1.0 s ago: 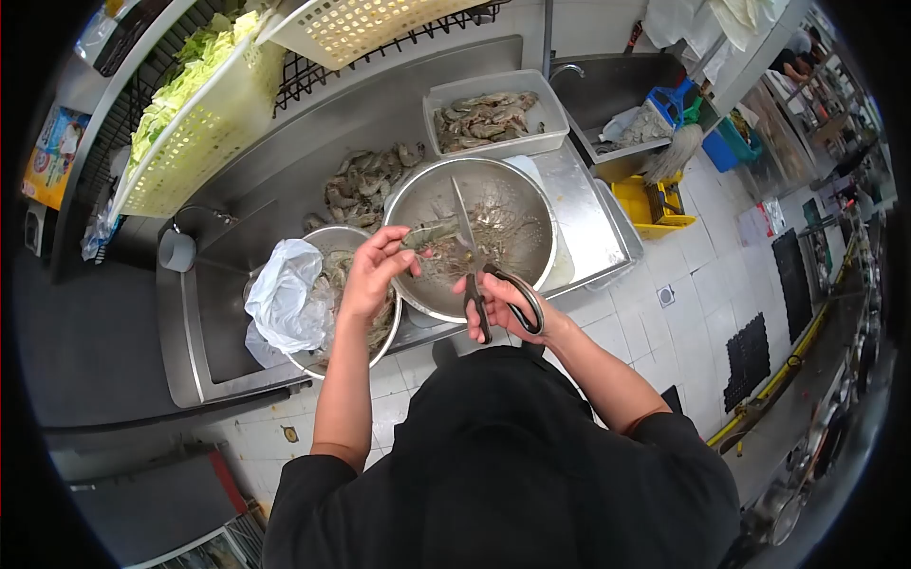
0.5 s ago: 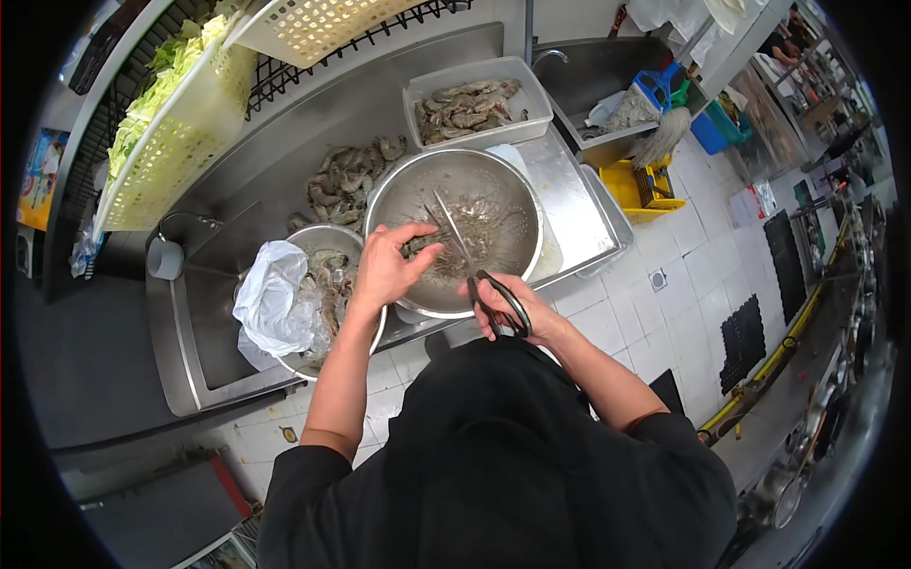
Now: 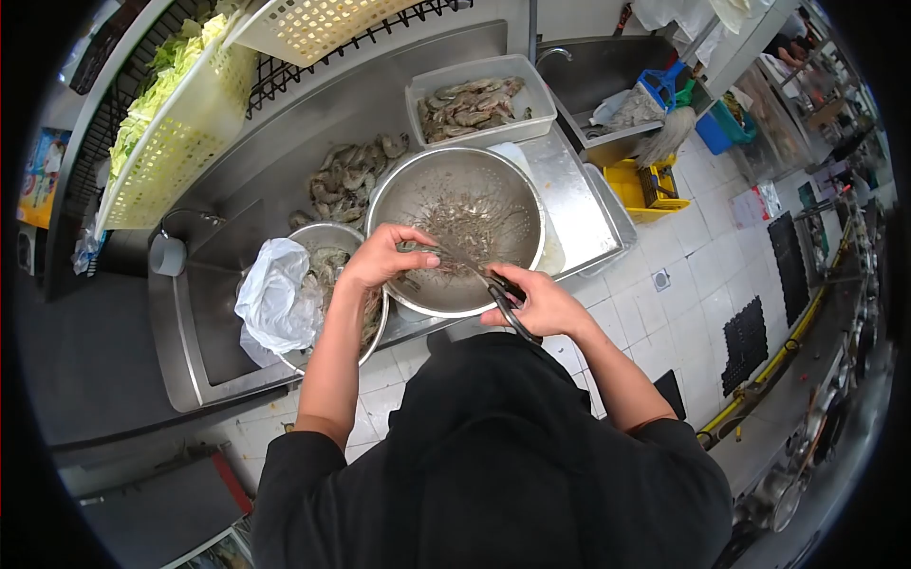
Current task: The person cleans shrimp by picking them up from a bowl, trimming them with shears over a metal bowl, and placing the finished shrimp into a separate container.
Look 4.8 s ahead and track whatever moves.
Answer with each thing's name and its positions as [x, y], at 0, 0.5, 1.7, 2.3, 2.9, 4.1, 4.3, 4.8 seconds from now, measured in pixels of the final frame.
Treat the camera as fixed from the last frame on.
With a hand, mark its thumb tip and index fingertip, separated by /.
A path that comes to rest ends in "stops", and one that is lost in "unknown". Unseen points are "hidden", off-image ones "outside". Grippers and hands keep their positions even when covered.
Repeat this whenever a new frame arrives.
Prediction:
black-handled kitchen shears: [487, 279] [535, 280] [515, 256] [484, 264] [490, 278] [476, 270] [463, 273] [473, 263]
raw grey shrimp: hidden hidden hidden [295, 312] [339, 168] [386, 238] [396, 252] [417, 239]
left hand: [435, 263]/[437, 250] [451, 178]/[452, 185] [328, 303]/[325, 299] [301, 290]/[298, 287] [340, 175]/[344, 169] [409, 233]/[400, 224] [419, 234]/[414, 230] [427, 225]/[419, 219]
right hand: [483, 322]/[489, 270] [527, 314]/[532, 291] [513, 274]/[511, 285] [480, 284]/[483, 295] [499, 301]/[478, 296] [468, 287]/[473, 306] [449, 295]/[466, 303] [457, 285]/[473, 298]

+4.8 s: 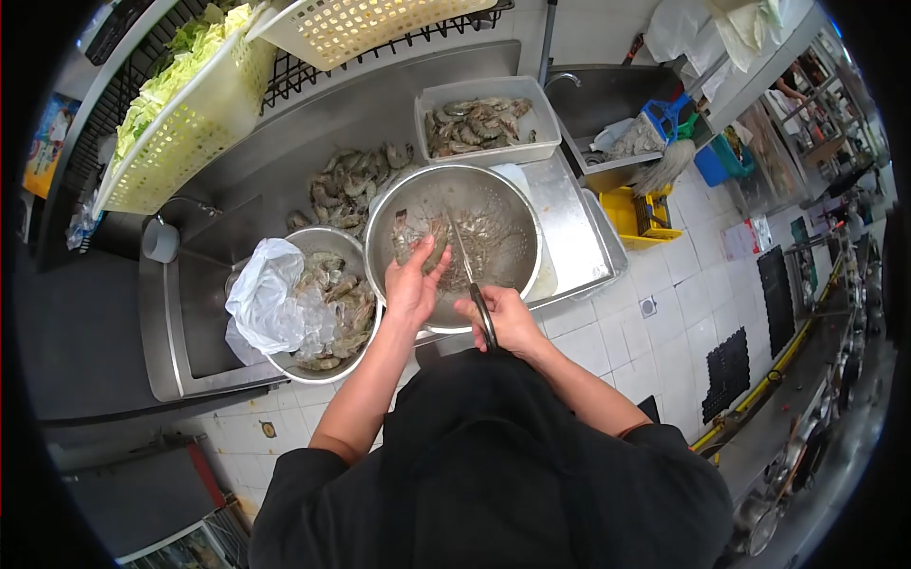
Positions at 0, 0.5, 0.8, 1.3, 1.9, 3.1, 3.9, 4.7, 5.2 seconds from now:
black-handled kitchen shears: [471, 282] [494, 296] [486, 292] [464, 304] [457, 291] [491, 290] [492, 273] [507, 309] [498, 298]
raw grey shrimp: hidden hidden hidden [311, 268] [394, 226] [408, 202] [454, 231] hidden hidden
left hand: [429, 240]/[420, 234] [453, 189]/[452, 186] [332, 256]/[332, 255] [315, 266]/[300, 252] [398, 236]/[389, 213] [414, 199]/[409, 193] [463, 223]/[450, 220] [328, 234]/[330, 230] [323, 267]/[315, 260]
right hand: [455, 302]/[468, 315] [481, 317]/[487, 321] [475, 313]/[483, 318] [456, 333]/[458, 328] [469, 293]/[443, 325] [484, 302]/[479, 320] [475, 296]/[485, 298] [514, 324]/[507, 335] [491, 314]/[493, 330]

